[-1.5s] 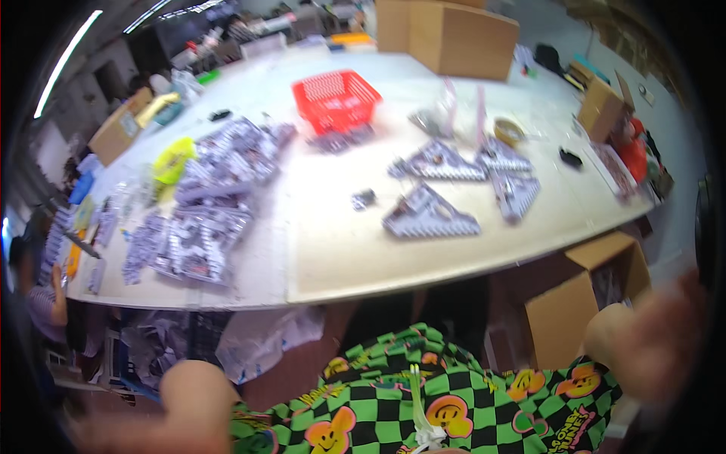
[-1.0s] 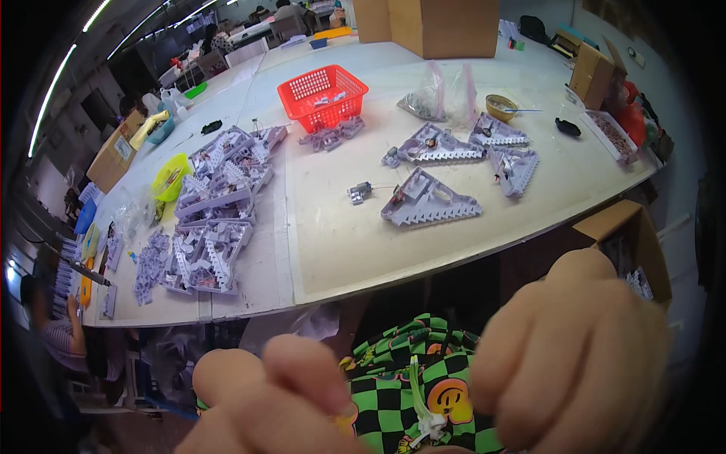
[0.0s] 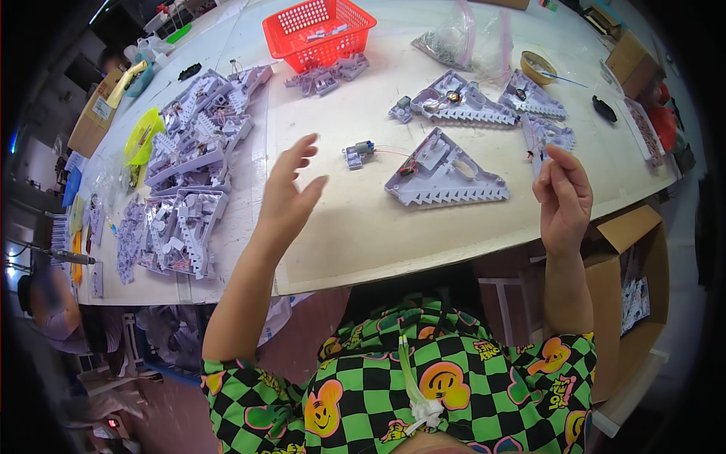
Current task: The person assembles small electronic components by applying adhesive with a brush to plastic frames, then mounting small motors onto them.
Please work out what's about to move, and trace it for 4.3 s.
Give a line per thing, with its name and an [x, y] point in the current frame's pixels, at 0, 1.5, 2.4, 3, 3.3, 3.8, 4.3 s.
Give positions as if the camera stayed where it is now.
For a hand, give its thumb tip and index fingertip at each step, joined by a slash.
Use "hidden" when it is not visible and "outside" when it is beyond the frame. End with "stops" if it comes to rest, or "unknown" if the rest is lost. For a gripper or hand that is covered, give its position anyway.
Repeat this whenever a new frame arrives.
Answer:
left hand: [323, 181]/[312, 137] [362, 183]/[359, 153] [359, 184]/[366, 159] [305, 160]/[305, 137] [295, 161]/[296, 142] stops
right hand: [561, 172]/[552, 146] [373, 147]/[375, 142] [456, 91]/[453, 86] [564, 121]/[563, 117] [568, 128]/[568, 125] stops

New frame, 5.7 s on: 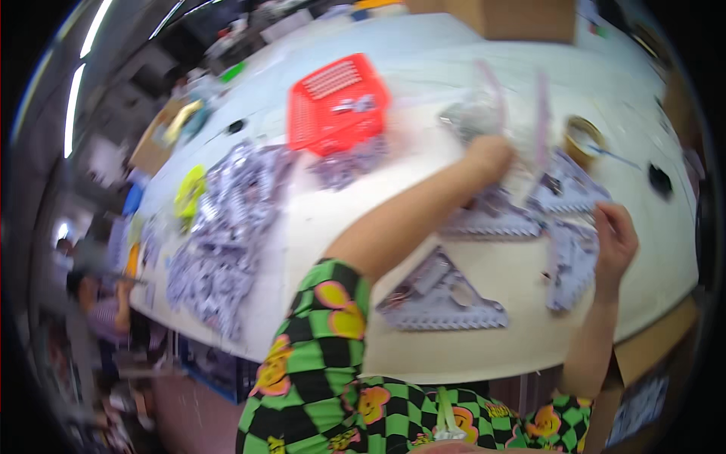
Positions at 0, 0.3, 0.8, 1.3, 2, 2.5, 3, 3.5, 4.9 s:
small white plastic gear: hidden hidden [304, 203] [343, 237] [342, 236] [344, 238] [343, 233] [349, 248] [365, 263]
left hand: [499, 166]/[498, 165] [495, 156]/[501, 153] [305, 200]/[313, 197] [338, 233]/[345, 232] [337, 236]/[346, 234] [339, 236]/[347, 236] [337, 230]/[346, 230] [348, 245]/[359, 243] [372, 279]/[369, 254]
right hand: [596, 212]/[597, 209] [595, 203]/[593, 196] [513, 211]/[509, 202] [367, 259]/[368, 255] [371, 260]/[370, 257] [377, 264]/[372, 267] [388, 265]/[366, 259] [352, 254]/[349, 248] [375, 268]/[374, 262]

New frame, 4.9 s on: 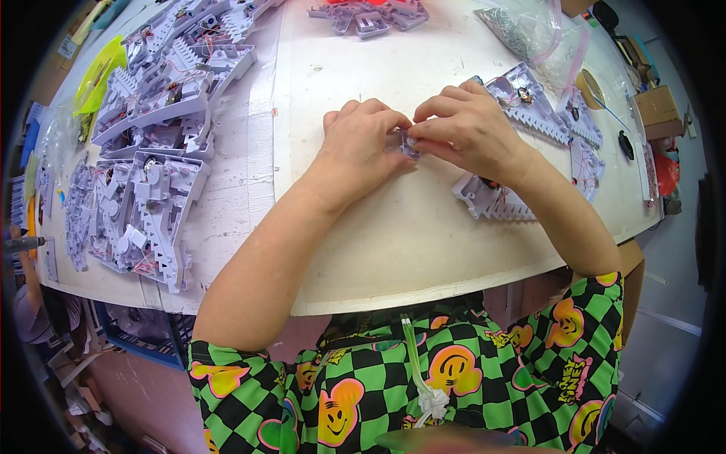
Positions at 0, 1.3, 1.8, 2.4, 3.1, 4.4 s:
blue-handled brush: [613, 113] [605, 118] [616, 105] [613, 102] [609, 94] [609, 92]
small motor in lavender gearbox: [408, 144] [449, 130] stops
left hand: [406, 162]/[404, 129] [320, 119]/[324, 110] [310, 128]/[317, 122] [316, 132]/[322, 125] [320, 135]/[326, 126] [371, 119]/[375, 107]
right hand: [423, 145]/[422, 137] [611, 124]/[608, 127] [621, 100]/[618, 103] [615, 100]/[615, 102] [611, 87]/[613, 92] [627, 112]/[620, 97]

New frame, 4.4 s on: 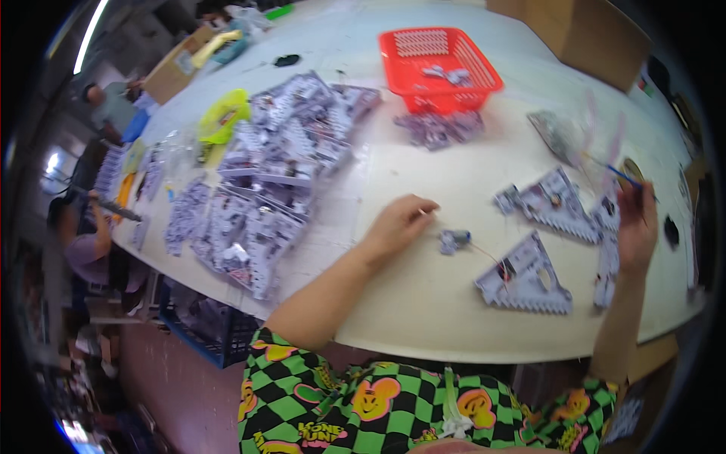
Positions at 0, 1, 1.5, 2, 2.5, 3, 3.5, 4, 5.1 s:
blue-handled brush: [619, 175] [559, 195] [537, 187] [527, 207] [518, 205] [522, 204] [525, 206] [529, 200] [521, 205]
small motor in lavender gearbox: [506, 200] [485, 185] stops
left hand: [416, 216]/[420, 206] [476, 208]/[470, 181] [474, 211]/[473, 181] [475, 209]/[472, 185] [476, 209]/[472, 186] [475, 208]/[472, 185] [475, 208]/[471, 185] [475, 209]/[472, 185] [442, 162]/[440, 146]
right hand: [639, 190]/[631, 176] [577, 199]/[574, 191] [562, 186]/[555, 179] [541, 215]/[543, 206] [524, 216]/[525, 206] [531, 213]/[531, 207] [535, 213]/[536, 205] [542, 205]/[542, 198] [528, 210]/[527, 204]

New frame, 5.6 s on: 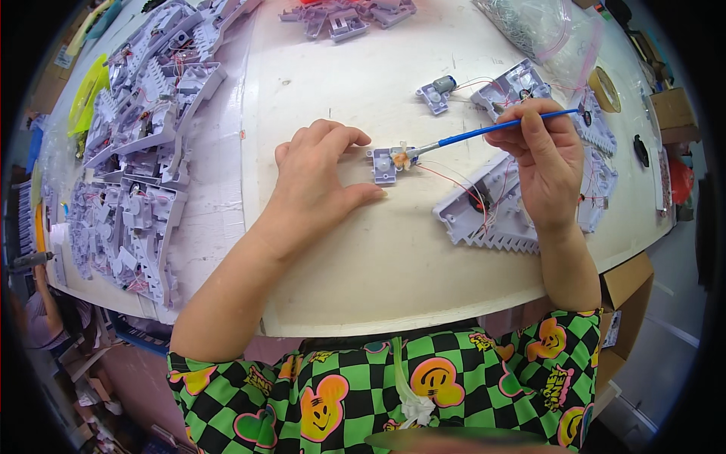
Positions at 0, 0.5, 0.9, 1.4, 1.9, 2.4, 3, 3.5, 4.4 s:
blue-handled brush: [488, 129] [486, 134] [457, 193] [444, 195] [450, 205] [467, 182] [481, 163] [485, 167] [523, 147]
left hand: [368, 192]/[360, 146] [374, 191]/[366, 155] [374, 188]/[364, 158] [376, 187]/[366, 158] [376, 187]/[368, 161] [375, 185]/[365, 158] stops
right hand: [539, 117]/[521, 110] [534, 118]/[517, 111] [492, 222]/[498, 211] [472, 233]/[469, 220] [474, 241]/[476, 224] [492, 198]/[495, 190] [511, 165]/[508, 151] [516, 169]/[515, 158] [568, 159]/[558, 143]

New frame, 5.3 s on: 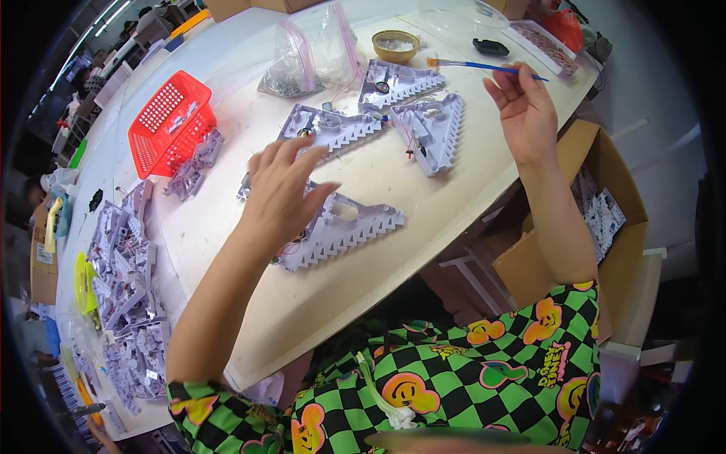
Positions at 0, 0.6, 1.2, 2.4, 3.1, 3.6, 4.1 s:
blue-handled brush: [488, 67] [429, 82] [447, 111] [452, 38] [470, 43] [411, 97] [389, 114]
triangular lavender plastic frame: [321, 133] [301, 154] [271, 188] [263, 208] stops
left hand: [329, 186]/[323, 150] [350, 170]/[356, 139] [312, 189]/[316, 157] [335, 181]/[330, 138] [336, 182]/[330, 140] [344, 171]/[336, 139] [344, 169]/[341, 141]
right hand: [531, 72]/[519, 66] [457, 72]/[448, 73] [470, 89]/[460, 90] [451, 29]/[454, 31] [488, 28]/[485, 35] [433, 78]/[425, 75] [401, 104]/[397, 102]

